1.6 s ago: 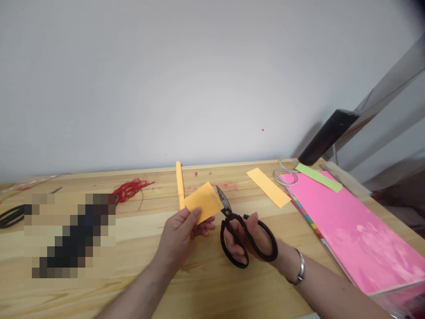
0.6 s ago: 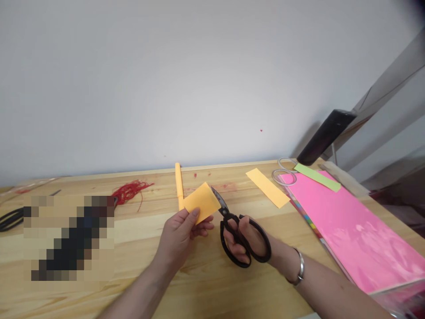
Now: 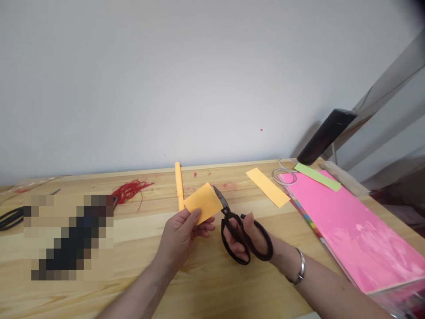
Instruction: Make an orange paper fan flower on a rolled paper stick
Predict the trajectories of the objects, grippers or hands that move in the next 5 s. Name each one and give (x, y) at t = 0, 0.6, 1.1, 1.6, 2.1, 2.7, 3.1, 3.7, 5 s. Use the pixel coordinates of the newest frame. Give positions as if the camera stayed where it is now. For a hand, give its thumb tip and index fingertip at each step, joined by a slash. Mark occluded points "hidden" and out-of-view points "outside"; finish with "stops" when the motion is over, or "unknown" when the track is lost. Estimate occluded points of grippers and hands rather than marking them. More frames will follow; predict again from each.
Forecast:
black-handled scissors: (236, 223) (237, 223) (236, 223) (236, 223) (238, 223) (237, 223) (237, 223) (239, 215) (253, 198)
folded orange paper piece: (203, 203) (205, 204) (205, 204) (205, 203) (207, 206) (207, 206) (207, 206) (205, 204) (229, 200)
left hand: (203, 210)/(206, 213) (203, 210)/(207, 215) (203, 210)/(206, 215) (203, 210)/(206, 215) (205, 211)/(209, 216) (205, 212)/(209, 216) (204, 211)/(208, 216) (202, 210)/(206, 215) (199, 218)/(197, 205)
right hand: (251, 213)/(228, 244) (253, 215)/(229, 243) (248, 217)/(229, 242) (246, 219)/(232, 242) (253, 215)/(232, 244) (248, 218)/(231, 242) (246, 219)/(231, 241) (237, 210)/(238, 228) (235, 201)/(244, 213)

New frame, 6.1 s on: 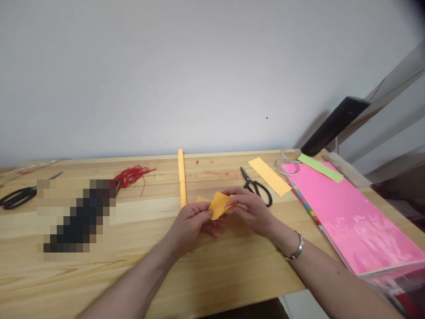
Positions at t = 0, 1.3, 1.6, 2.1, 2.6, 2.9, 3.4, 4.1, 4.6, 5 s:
folded orange paper piece: (219, 205) (225, 209) (225, 211) (227, 213) (227, 213) (227, 213) (227, 210) (226, 211) (223, 222) (222, 210)
left hand: (218, 212)/(225, 209) (227, 217)/(230, 221) (229, 218)/(233, 222) (229, 217)/(233, 226) (227, 217)/(233, 229) (229, 219)/(234, 229) (231, 223)/(229, 226) (227, 221)/(227, 225) (224, 218)/(217, 229) (220, 211)/(217, 219)
right hand: (228, 208)/(227, 211) (223, 210)/(232, 211) (223, 209)/(225, 206) (225, 206)/(228, 212) (226, 205)/(229, 211) (226, 205)/(230, 211) (227, 202)/(231, 208) (227, 202)/(231, 210) (222, 215)/(224, 213) (222, 210)/(225, 212)

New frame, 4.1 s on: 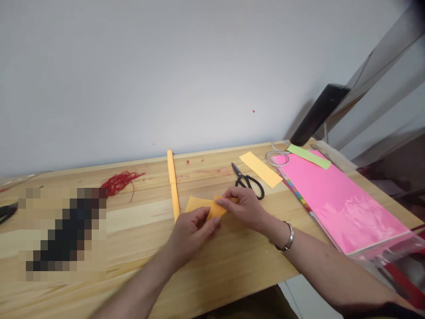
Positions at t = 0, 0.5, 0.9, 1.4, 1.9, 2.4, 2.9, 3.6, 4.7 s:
black-handled scissors: (245, 180) (245, 180) (245, 180) (245, 180) (245, 180) (245, 180) (245, 180) (238, 174) (227, 198)
folded orange paper piece: (218, 208) (215, 219) (213, 207) (215, 210) (214, 206) (211, 205) (210, 203) (213, 208) (179, 185)
left hand: (219, 218)/(220, 222) (216, 216)/(210, 227) (211, 209)/(210, 217) (214, 213)/(213, 217) (212, 209)/(213, 213) (211, 208)/(213, 215) (209, 205)/(210, 213) (210, 208)/(209, 219) (179, 189)/(181, 191)
right hand: (217, 200)/(223, 206) (213, 213)/(216, 211) (212, 208)/(217, 209) (218, 197)/(225, 204) (213, 209)/(222, 216) (213, 214)/(225, 224) (214, 221)/(227, 221) (233, 184)/(235, 189) (221, 208)/(222, 204)

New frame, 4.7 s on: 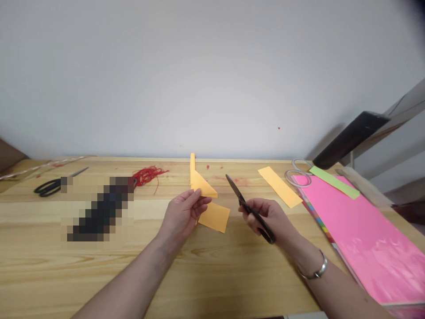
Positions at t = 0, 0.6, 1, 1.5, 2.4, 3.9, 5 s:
black-handled scissors: (249, 208) (245, 225) stops
left hand: (202, 191)/(203, 192) (203, 191)/(202, 196) (205, 192)/(204, 197) stops
right hand: (242, 216)/(241, 213) (249, 220)/(237, 251) (249, 217)/(233, 247) (248, 216)/(233, 247) (248, 215)/(236, 245) (243, 218)/(242, 248) (251, 218)/(241, 247)

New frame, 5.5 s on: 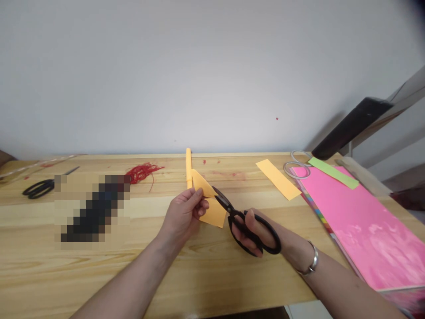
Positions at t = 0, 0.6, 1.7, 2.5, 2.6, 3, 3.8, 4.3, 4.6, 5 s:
folded orange paper piece: (200, 185) (200, 186) (202, 185) (204, 187) (204, 187) (204, 187) (207, 189) stops
right hand: (249, 212)/(239, 242) (245, 214)/(241, 242) (248, 213)/(241, 242) (245, 213)/(241, 241) (244, 214)/(240, 240) (243, 214)/(242, 241) (247, 212)/(242, 241) (243, 215)/(242, 240) (241, 216)/(244, 240) (247, 212)/(241, 241)

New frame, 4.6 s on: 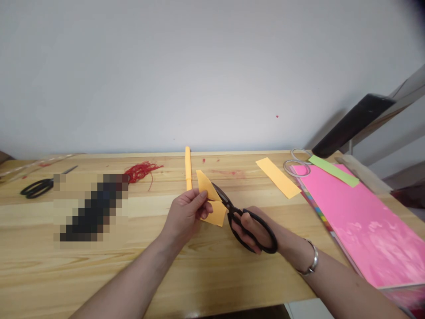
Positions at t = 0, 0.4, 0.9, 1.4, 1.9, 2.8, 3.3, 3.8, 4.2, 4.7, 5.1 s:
right hand: (240, 214)/(243, 239) (246, 211)/(240, 240) (247, 211)/(239, 239) (243, 212)/(243, 238) (242, 214)/(243, 236) (248, 211)/(243, 239) (248, 211)/(240, 239) (247, 209)/(239, 238) (249, 209)/(240, 238) (242, 213)/(241, 236) (240, 215)/(242, 237)

